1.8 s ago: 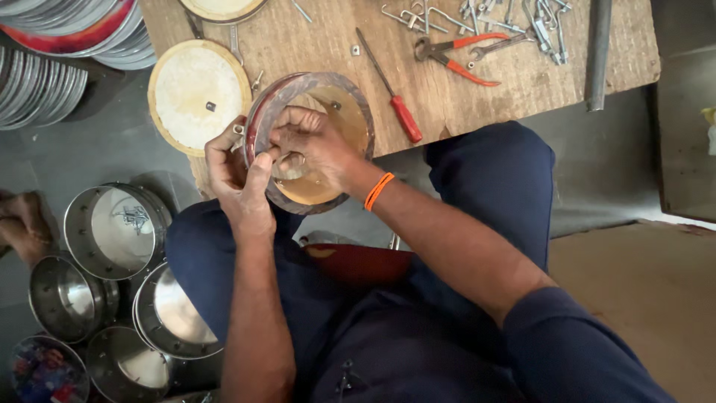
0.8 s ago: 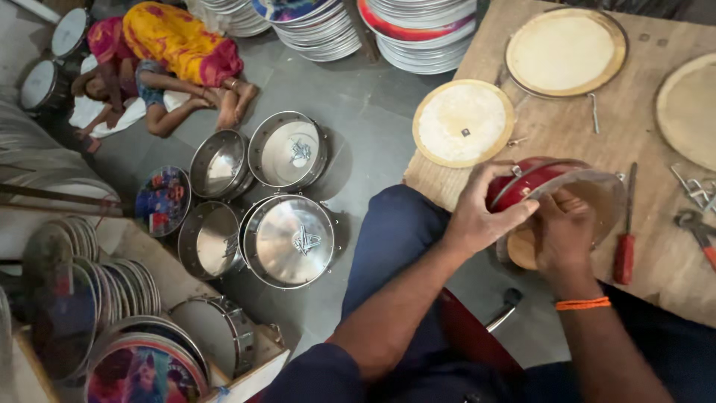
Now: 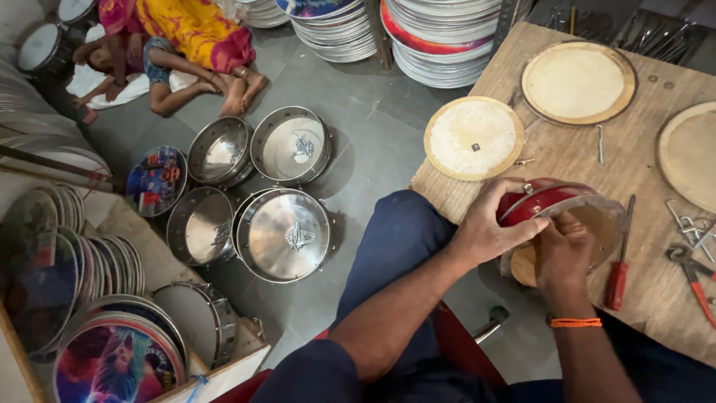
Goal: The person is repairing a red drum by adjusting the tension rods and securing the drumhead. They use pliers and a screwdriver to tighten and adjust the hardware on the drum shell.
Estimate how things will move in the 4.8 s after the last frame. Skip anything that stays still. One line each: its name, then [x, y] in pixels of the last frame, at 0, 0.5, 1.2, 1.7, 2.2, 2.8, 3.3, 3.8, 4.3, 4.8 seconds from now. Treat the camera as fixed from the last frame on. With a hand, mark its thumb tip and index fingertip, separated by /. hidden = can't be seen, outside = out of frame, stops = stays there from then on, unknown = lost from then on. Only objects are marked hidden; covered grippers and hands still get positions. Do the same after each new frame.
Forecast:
red drum shell: [562, 229] [559, 234] [538, 213] [527, 211] [529, 212] [533, 215] stops
small square metal nut: hidden hidden [506, 212] [499, 187] hidden hidden hidden hidden hidden hidden
left hand: [542, 227]/[524, 188] [541, 229]/[526, 192] [505, 185]/[501, 170] [498, 187]/[496, 166] [503, 189]/[500, 166] [507, 191]/[506, 167] [508, 194]/[505, 168] stops
right hand: [538, 217]/[535, 203] [544, 215]/[546, 205] [513, 220]/[509, 197] [507, 193]/[507, 185] [508, 187]/[511, 180] [510, 191]/[514, 182] [505, 193]/[514, 185] [510, 191]/[512, 189] [508, 193]/[512, 185] [511, 190]/[507, 186]

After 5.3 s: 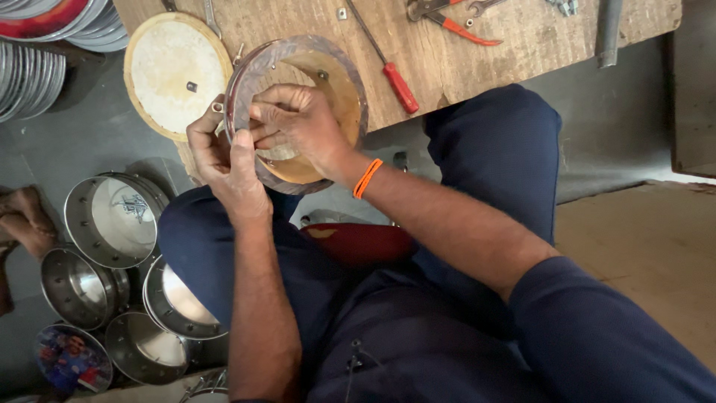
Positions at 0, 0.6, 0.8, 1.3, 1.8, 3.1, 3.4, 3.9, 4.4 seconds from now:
red drum shell: [296, 114] [298, 114] [297, 115] [298, 113] [296, 114] [296, 110] [298, 110] [310, 109] [308, 105]
left hand: [243, 137]/[221, 113] [247, 134]/[219, 107] [245, 138]/[224, 111] [246, 137]/[220, 112] [245, 139]/[219, 113] [238, 133]/[207, 102] [254, 136]/[215, 104] [264, 141]/[232, 98] [261, 139]/[231, 95]
right hand: [256, 108]/[252, 112] [257, 115]/[251, 109] [259, 112]/[254, 104] [253, 120]/[252, 112] [252, 112]/[253, 125] [251, 128]/[251, 122] [256, 129]/[251, 107] [270, 116]/[266, 110] [266, 112]/[262, 95]

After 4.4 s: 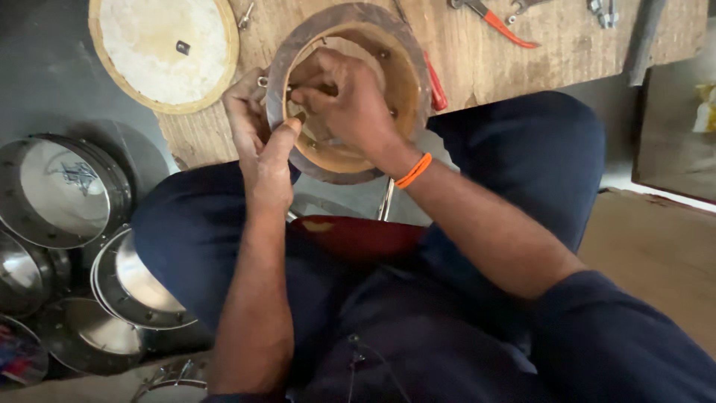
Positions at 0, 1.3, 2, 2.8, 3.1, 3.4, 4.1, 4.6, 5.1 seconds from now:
red drum shell: [348, 93] [358, 96] [361, 99] stops
small square metal nut: [291, 87] hidden [305, 89] [304, 90] [303, 90] [305, 89] hidden hidden hidden
left hand: [293, 127]/[258, 71] [279, 109]/[273, 78] [277, 107]/[279, 80] [278, 106]/[278, 80] [277, 106]/[279, 82] [279, 106]/[280, 81] stops
right hand: [297, 95]/[295, 76] [300, 86]/[304, 82] [309, 97]/[309, 87] [310, 97]/[313, 84] [309, 98]/[316, 75] [305, 94]/[313, 88] [309, 92]/[316, 75] [311, 80]/[313, 85] [312, 92]/[314, 91]

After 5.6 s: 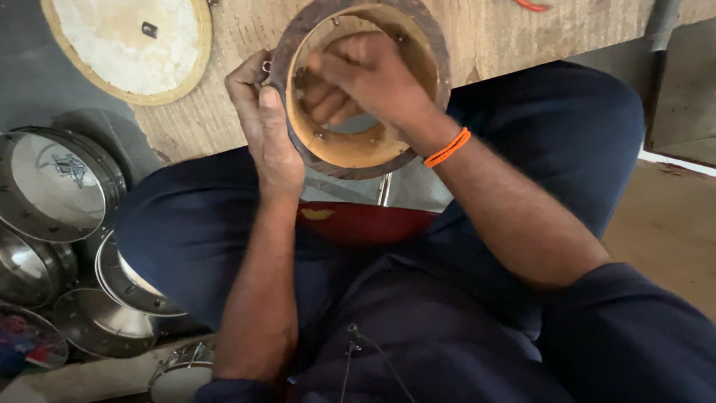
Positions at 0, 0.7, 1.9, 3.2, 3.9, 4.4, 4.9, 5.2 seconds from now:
red drum shell: [360, 83] [363, 85] [365, 91] [521, 145] [497, 135] [422, 82] [466, 94] [444, 88]
small square metal nut: hidden hidden [304, 79] [706, 107] [426, 171] hidden hidden hidden
left hand: [265, 101]/[269, 65] [270, 103]/[270, 63] [279, 90]/[277, 63] [416, 143]/[420, 56] [416, 191]/[401, 48] [394, 6]/outside [386, 15]/[391, 11] [386, 13]/[394, 10]
right hand: [313, 57]/[311, 73] [301, 71]/[296, 79] [315, 79]/[312, 72] [685, 129]/outside [433, 174]/[431, 159] [443, 155]/[424, 134] [450, 155]/[457, 131] [432, 152]/[438, 127]

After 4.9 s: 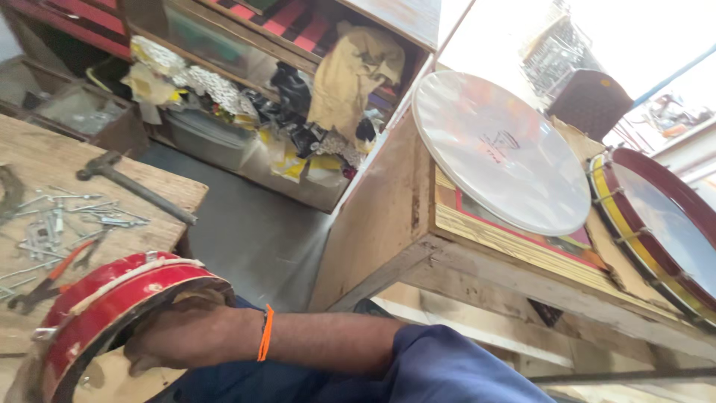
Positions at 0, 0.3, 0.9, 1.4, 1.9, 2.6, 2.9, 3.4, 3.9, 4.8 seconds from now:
red drum shell: [136, 332] [113, 346] [107, 348] [111, 343] [108, 339] [116, 339] [114, 341] [98, 335] [103, 338] [107, 340]
left hand: [8, 354]/[19, 345] [6, 353]/[21, 343] [0, 358]/[22, 344] outside/[29, 341] outside/[29, 349] [5, 349]/[39, 333] [5, 351]/[39, 335] outside/[34, 341] stops
right hand: [138, 379]/[132, 361] [121, 393]/[114, 374] [110, 394]/[88, 380] [125, 379]/[107, 371] [100, 386]/[115, 363] [126, 381]/[104, 384] [140, 380]/[108, 379] [133, 375]/[132, 365] [121, 380]/[110, 365] [143, 371]/[104, 374]

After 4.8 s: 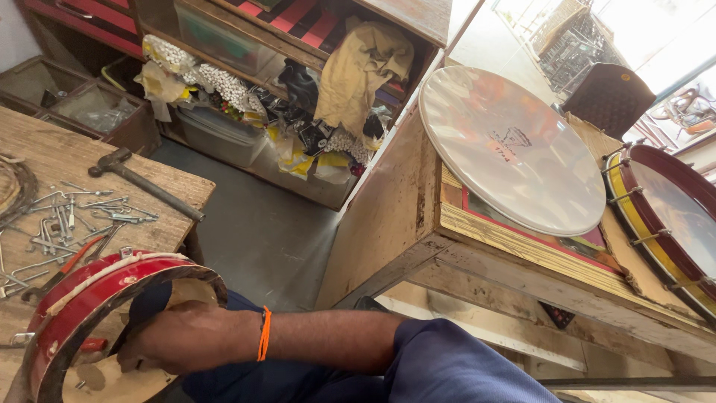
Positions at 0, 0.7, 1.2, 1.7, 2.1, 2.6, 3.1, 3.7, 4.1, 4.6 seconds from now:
red drum shell: [125, 332] [120, 329] [130, 330] [95, 369] [95, 375] [135, 359] [164, 353] [124, 368] [154, 348] [151, 358]
small square metal nut: hidden hidden hidden hidden hidden outside [202, 374] [161, 379] [189, 369] outside
left hand: [22, 342]/[55, 328] [34, 336]/[66, 326] [37, 337]/[71, 324] outside outside outside/[8, 400] outside/[32, 392] outside outside/[54, 381] outside/[65, 400]
right hand: [160, 364]/[122, 368] [129, 377]/[124, 355] [141, 373]/[112, 351] outside/[86, 401] outside outside outside outside outside [176, 387]/[166, 384]

